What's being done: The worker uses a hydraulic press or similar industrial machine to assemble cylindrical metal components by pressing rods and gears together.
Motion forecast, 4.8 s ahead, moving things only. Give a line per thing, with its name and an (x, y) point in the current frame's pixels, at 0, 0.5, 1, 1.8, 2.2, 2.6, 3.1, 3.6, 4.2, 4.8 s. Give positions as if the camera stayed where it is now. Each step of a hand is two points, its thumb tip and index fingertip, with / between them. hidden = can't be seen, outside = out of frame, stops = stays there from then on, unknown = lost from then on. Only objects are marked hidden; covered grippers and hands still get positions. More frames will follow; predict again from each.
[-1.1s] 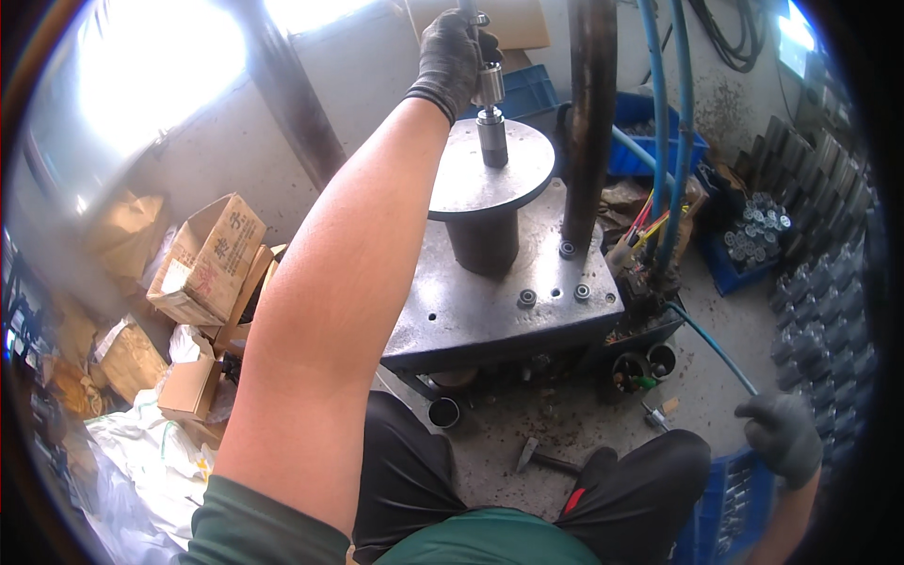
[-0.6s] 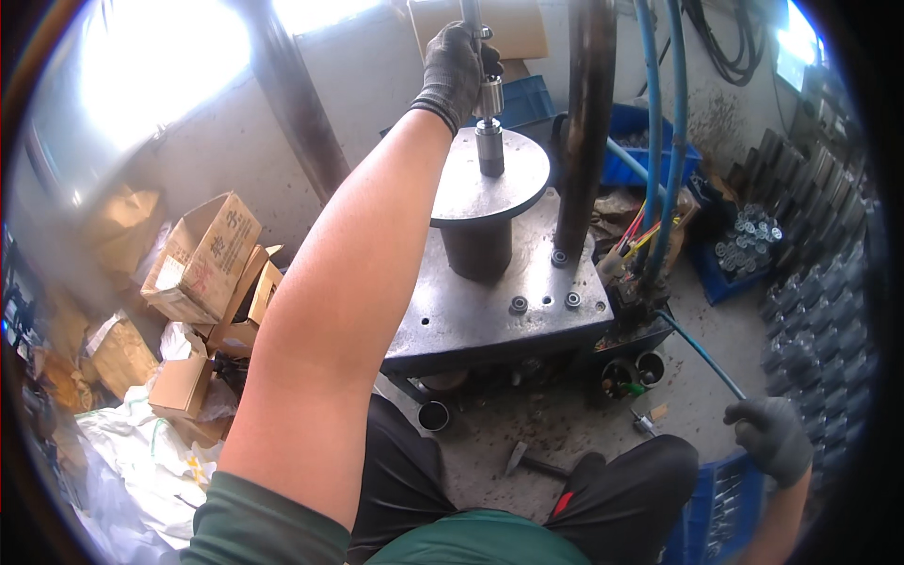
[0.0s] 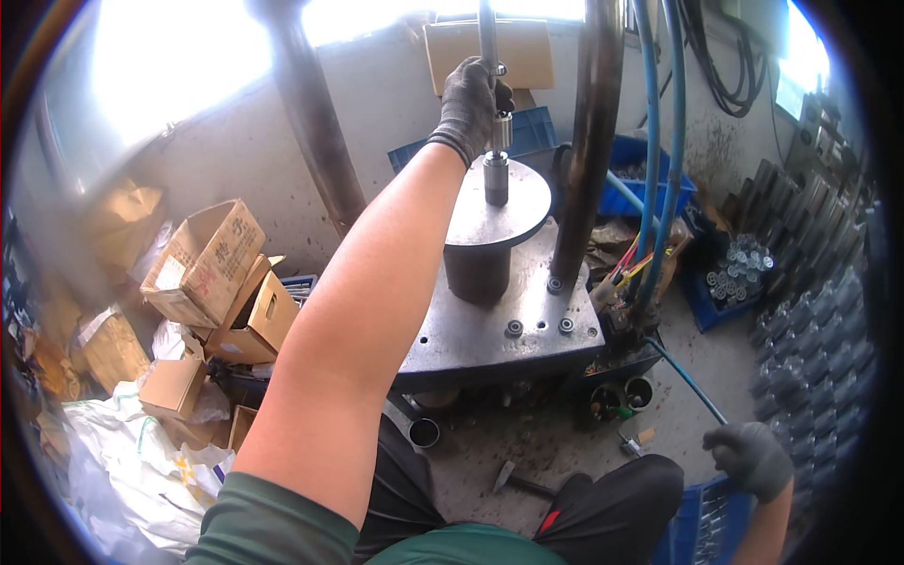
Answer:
blue lever with ball knob: (689, 381) (689, 383) (714, 352) (696, 382) (696, 379) (698, 381) (695, 382) (705, 328) (704, 317) (710, 373)
steel pressing rod: (487, 37) (490, 35) (493, 37) hidden hidden hidden hidden (494, 40) (467, 58) (457, 319)
cylindrical metal rotor with shaft: (500, 130) (502, 134) (508, 135) (506, 130) (511, 132) (510, 133) (509, 132) (505, 136) (496, 188) (498, 396)
left hand: (492, 63)/(503, 70) (493, 63)/(505, 72) (497, 61)/(503, 73) (499, 50)/(512, 62) (502, 53)/(514, 61) (501, 50)/(512, 66) (499, 47)/(511, 69) (495, 61)/(500, 71) (488, 103)/(483, 84) (473, 332)/(483, 343)
right hand: (716, 458)/(711, 451) (718, 454)/(709, 448) (766, 322)/(764, 310) (735, 454)/(724, 447) (733, 452)/(722, 446) (733, 453)/(721, 450) (726, 463)/(713, 458) (777, 257)/(774, 244) (761, 219)/(762, 221) (630, 443)/(629, 426)

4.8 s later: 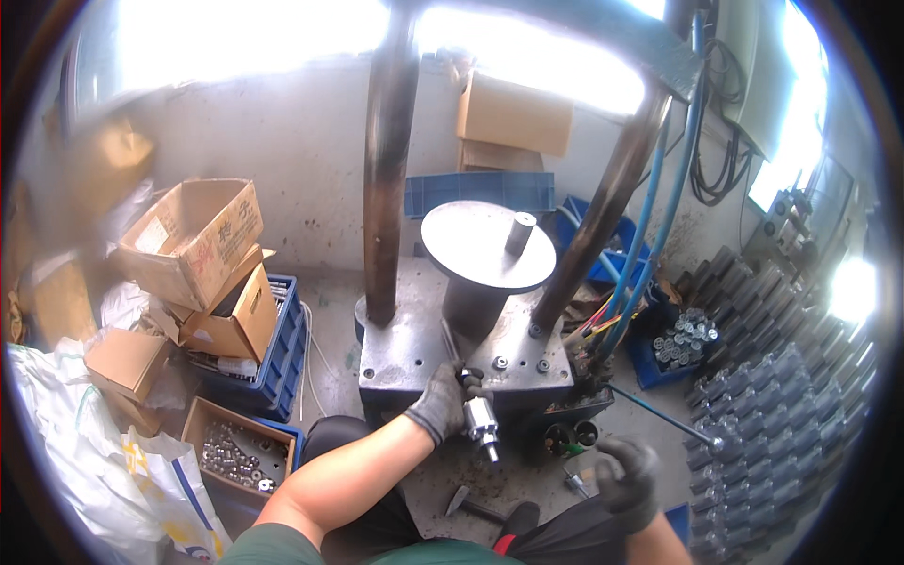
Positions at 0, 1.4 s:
steel pressing rod: (452, 346) (477, 354)
cylindrical metal rotor with shaft: (480, 420) (652, 519)
left hand: (463, 360)/(473, 371) (507, 430)/(506, 428)
right hand: (606, 459)/(607, 444) (683, 520)/(636, 502)

